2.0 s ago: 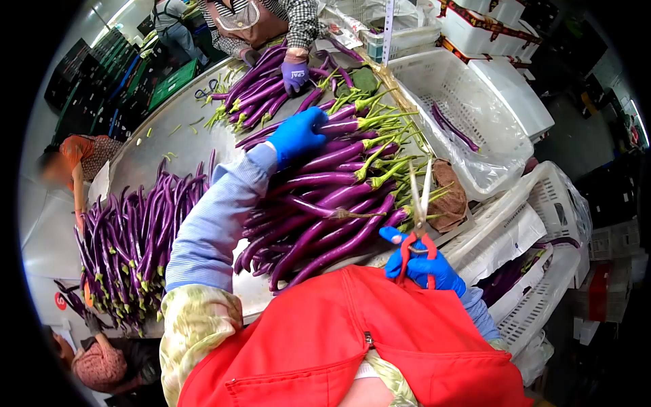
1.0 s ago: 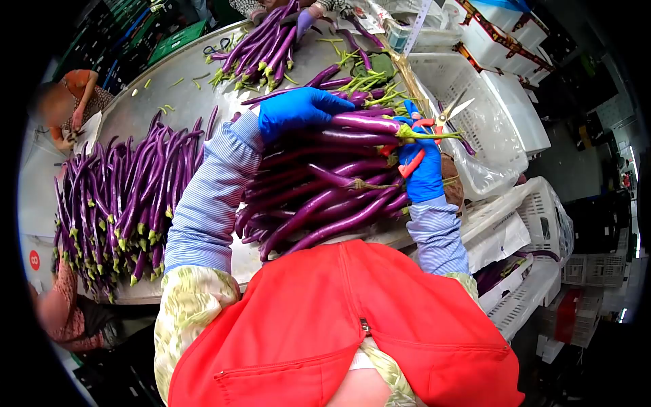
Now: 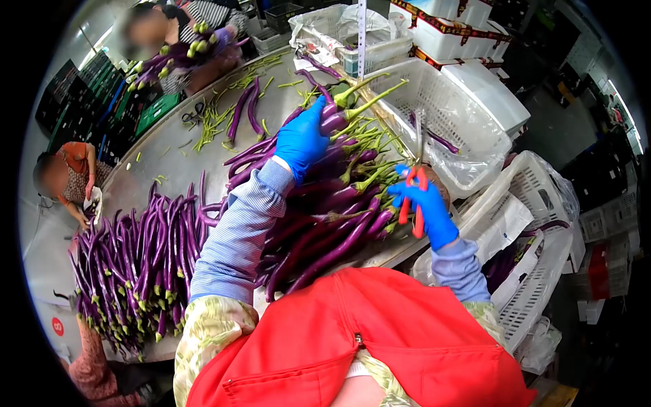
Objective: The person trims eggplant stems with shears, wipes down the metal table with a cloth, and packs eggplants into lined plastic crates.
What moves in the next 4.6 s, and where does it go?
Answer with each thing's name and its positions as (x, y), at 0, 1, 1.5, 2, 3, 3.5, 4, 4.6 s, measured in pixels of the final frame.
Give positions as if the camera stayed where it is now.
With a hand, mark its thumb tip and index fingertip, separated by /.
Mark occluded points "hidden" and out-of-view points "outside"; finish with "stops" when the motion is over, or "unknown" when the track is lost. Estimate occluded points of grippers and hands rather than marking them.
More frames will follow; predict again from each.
red-handled shears: (418, 168) (408, 191) (404, 184) (399, 202) (425, 171) (412, 167) (417, 176) (418, 197)
bunch of long purple eggplants: (293, 142) (307, 165) (255, 183) (134, 273) hidden hidden hidden hidden
bunch of long purple eggplants: hidden hidden hidden hidden (289, 131) (278, 81) (311, 163) (317, 178)
left hand: (327, 138)/(324, 99) (349, 160)/(361, 133) (296, 223)/(305, 213) (136, 276)/(146, 267) (299, 135)/(291, 129) (300, 83)/(297, 75) (340, 178)/(341, 164) (347, 198)/(349, 182)
right hand: (402, 185)/(398, 171) (404, 202)/(397, 195) (393, 202)/(389, 182) (389, 210)/(389, 192) (406, 184)/(408, 168) (400, 187)/(403, 161) (408, 196)/(413, 169) (410, 214)/(406, 203)

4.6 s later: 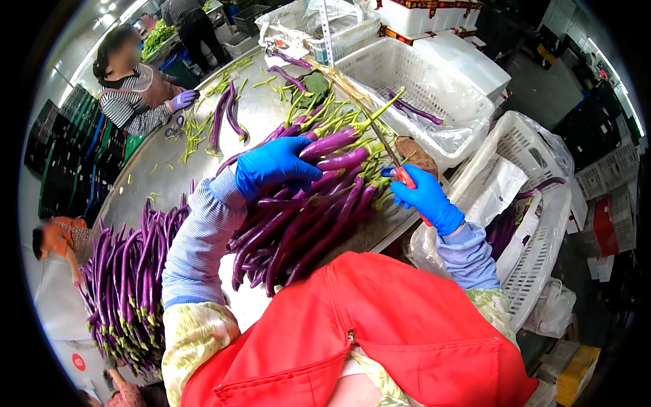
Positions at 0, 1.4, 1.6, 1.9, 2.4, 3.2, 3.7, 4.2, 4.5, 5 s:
red-handled shears: (398, 168) (384, 165) (400, 156) (400, 154) (387, 160) (393, 155) (372, 150) (365, 151) (371, 156) (397, 145)
bunch of long purple eggplants: (290, 163) (130, 284) hidden hidden hidden hidden hidden hidden hidden hidden
bunch of long purple eggplants: hidden hidden (266, 162) (266, 162) (267, 167) (269, 148) (272, 169) (279, 175) (287, 180) (200, 167)
left hand: (322, 178)/(323, 163) (127, 270)/(131, 281) (118, 251)/(120, 238) (280, 163)/(271, 131) (285, 158)/(282, 136) (300, 129)/(301, 121) (305, 141)/(312, 145) (314, 151)/(323, 153) (322, 156)/(331, 165) (176, 151)/(182, 121)
right hand: (392, 186)/(387, 176) (375, 180)/(370, 160) (388, 172)/(382, 165) (387, 168)/(379, 171) (377, 175)/(374, 159) (391, 177)/(388, 162) (370, 166)/(363, 157) (365, 174)/(362, 156) (367, 173)/(361, 164) (386, 159)/(379, 153)

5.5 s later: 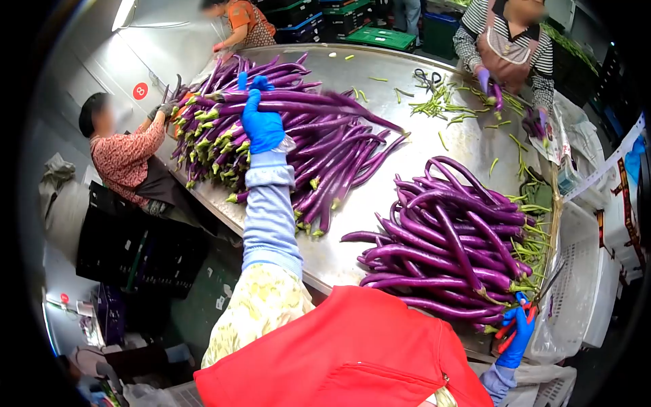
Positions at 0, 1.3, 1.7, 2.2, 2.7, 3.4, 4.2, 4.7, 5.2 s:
red-handled shears: (533, 304) (532, 313) (538, 319) (534, 315) (530, 322) (529, 332) (531, 333) (532, 316) (532, 324)
bunch of long purple eggplants: hidden (409, 90) (504, 206) (501, 216) (517, 222) (516, 254) (521, 202) (241, 93) (244, 99)
left hand: (255, 91)/(241, 76) (422, 98)/(428, 88) (512, 221)/(508, 208) (507, 228)/(509, 216) (536, 239)/(539, 232) (525, 278)/(535, 268) (552, 214)/(565, 197) (255, 96)/(245, 93) (236, 85)/(246, 96)
right hand: (519, 309)/(522, 296) (519, 310)/(525, 300) (527, 318)/(531, 306) (522, 320)/(527, 303) (519, 329)/(532, 312) (516, 342)/(520, 328) (528, 332)/(529, 319) (518, 319)/(522, 303) (518, 325)/(526, 308)

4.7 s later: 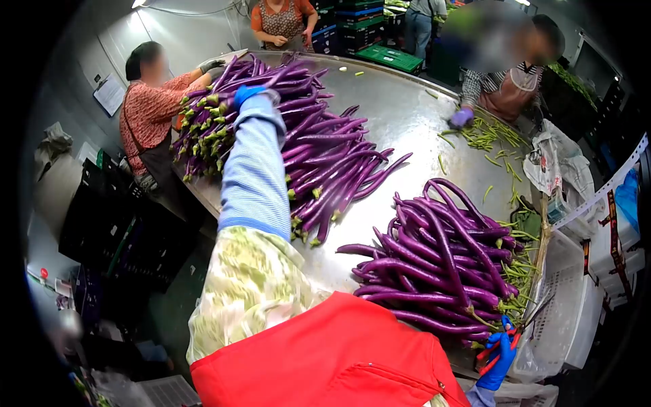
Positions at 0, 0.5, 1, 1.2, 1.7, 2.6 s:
red-handled shears: (518, 332) (517, 340) (523, 355) (523, 358) (503, 353) (511, 340)
purple eggplants, one brown-stemmed: (448, 259) (448, 259) (442, 263) (466, 256) (482, 247) (484, 268)
left hand: (271, 98)/(259, 94) (252, 85)/(259, 97) (456, 291)/(479, 288) (482, 284)/(503, 282) (504, 276)/(513, 265) (504, 302)/(511, 294)
right hand: (505, 334)/(508, 320) (504, 340)/(512, 325) (513, 353)/(512, 344) (512, 357)/(507, 351) (494, 358)/(498, 344) (501, 346)/(499, 336)

